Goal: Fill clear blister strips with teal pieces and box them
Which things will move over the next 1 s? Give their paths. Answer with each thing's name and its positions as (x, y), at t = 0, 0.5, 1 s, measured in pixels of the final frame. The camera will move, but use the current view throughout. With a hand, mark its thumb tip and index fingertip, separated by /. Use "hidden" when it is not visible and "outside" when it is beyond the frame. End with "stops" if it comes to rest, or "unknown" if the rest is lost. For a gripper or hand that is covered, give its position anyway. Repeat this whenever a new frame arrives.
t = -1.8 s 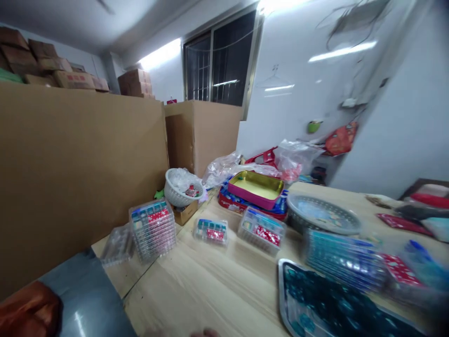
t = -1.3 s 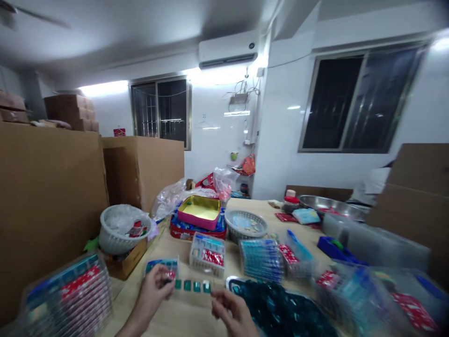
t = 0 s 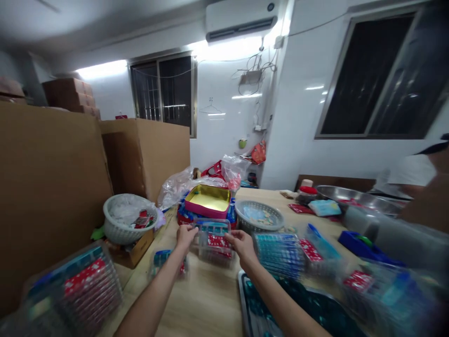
clear blister strip with teal pieces: (212, 227) (172, 253) (159, 296)
clear kit tray with red card and blue pen: (213, 235) (173, 259) (164, 304)
short stack of filled kit trays: (168, 264) (168, 264) (161, 318)
left hand: (195, 229)/(195, 236) (156, 255)/(156, 258) (138, 315)/(134, 310)
right hand: (224, 233)/(229, 234) (183, 254)/(185, 260) (172, 283)/(172, 297)

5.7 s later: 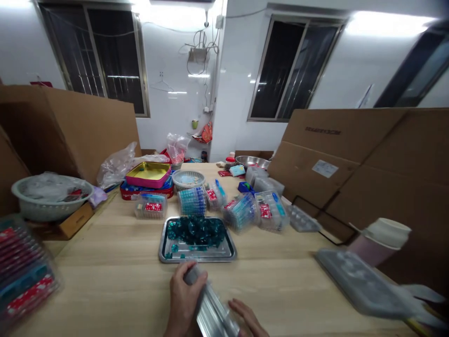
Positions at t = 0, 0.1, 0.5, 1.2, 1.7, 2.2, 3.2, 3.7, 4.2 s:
nested stack of empty clear blisters: (212, 307) (216, 306) (223, 305) (226, 303) (228, 303) (225, 301) (224, 298) (201, 308) (185, 311)
left hand: (203, 270)/(196, 261) (208, 268)/(203, 260) (214, 266)/(208, 253) (227, 323)/(229, 285) (229, 324)/(231, 287) (231, 323)/(232, 289) (230, 321)/(232, 288) unknown

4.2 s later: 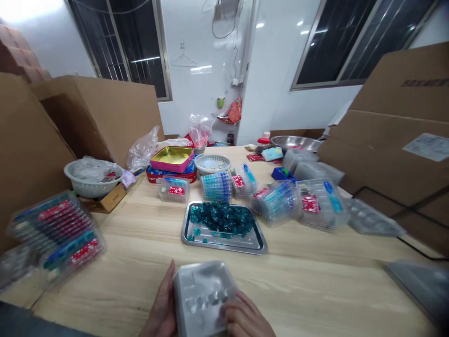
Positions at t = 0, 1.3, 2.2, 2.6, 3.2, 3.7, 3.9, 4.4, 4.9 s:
nested stack of empty clear blisters: (205, 300) (245, 320) (252, 308) (257, 310) (256, 312) (254, 312) (255, 313) (260, 314) (257, 312)
empty clear blister strip: hidden hidden hidden hidden hidden (297, 327) (324, 312) hidden hidden
left hand: (181, 262)/(194, 279) (255, 303)/(234, 275) (261, 298)/(232, 262) (268, 305)/(239, 266) (269, 307)/(238, 268) (266, 304)/(238, 267) (265, 305)/(235, 266) (273, 322)/(241, 269) (268, 314)/(239, 269)
right hand: (228, 331)/(219, 335) (260, 319)/(260, 332) (335, 301)/(345, 322) (275, 318)/(276, 333) (275, 323)/outside (312, 317)/(317, 333) (327, 298)/(342, 316) (276, 308)/(276, 318) (281, 303)/(286, 317)

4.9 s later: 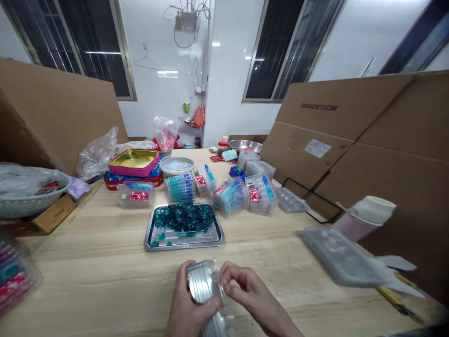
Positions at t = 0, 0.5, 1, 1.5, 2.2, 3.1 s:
empty clear blister strip: (220, 295) (264, 276) (264, 276) hidden hidden hidden
empty clear blister strip: hidden hidden hidden (261, 290) (277, 263) hidden
right hand: (224, 283)/(228, 293) (212, 286)/(217, 295) (211, 292)/(215, 300) (259, 255)/(266, 265) (215, 285)/(219, 286) (217, 271)/(220, 275)

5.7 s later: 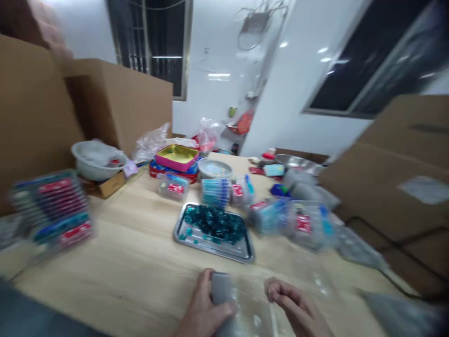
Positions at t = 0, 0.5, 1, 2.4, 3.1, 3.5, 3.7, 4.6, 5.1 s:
nested stack of empty clear blisters: (223, 304) (224, 306) (229, 309) (299, 289) (304, 291) (300, 287) (308, 287) stops
empty clear blister strip: hidden hidden hidden hidden (346, 297) (336, 282) hidden hidden hidden
left hand: (237, 309)/(226, 279) (233, 301)/(219, 275) (237, 300)/(222, 275) (313, 287)/(280, 255) (320, 288)/(288, 257) (316, 284)/(282, 252) (318, 285)/(284, 253) (315, 282)/(279, 251) (318, 285)/(281, 253)
right hand: (279, 290)/(285, 303) (259, 275)/(263, 284) (238, 299)/(240, 305) (337, 281)/(333, 283) (351, 286)/(351, 289) (329, 268)/(330, 272) (322, 277)/(320, 279) (314, 268)/(312, 272) (314, 272)/(315, 276)

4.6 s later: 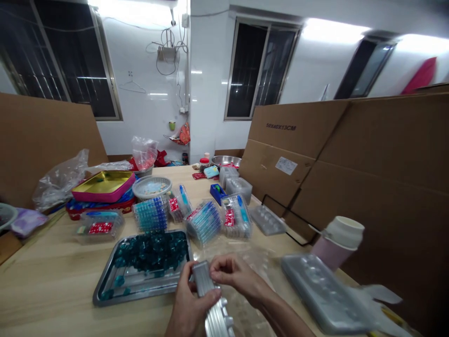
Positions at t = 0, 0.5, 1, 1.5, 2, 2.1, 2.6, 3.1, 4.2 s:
nested stack of empty clear blisters: (211, 300) (212, 300) (200, 302) (189, 308) (180, 320) (177, 324) outside outside outside
empty clear blister strip: hidden hidden (228, 286) (216, 290) hidden hidden hidden hidden hidden
left hand: (218, 289)/(200, 264) (220, 292)/(201, 265) (205, 286)/(189, 268) (194, 294)/(179, 271) (188, 307)/(174, 277) (185, 312)/(172, 279) (156, 336)/(152, 291) outside/(116, 308) outside/(62, 332)
right hand: (210, 278)/(214, 280) (212, 281)/(216, 283) (229, 253)/(230, 258) (194, 275)/(197, 279) (179, 305)/(185, 305) (175, 309)/(182, 309) (141, 334)/(152, 331) outside outside

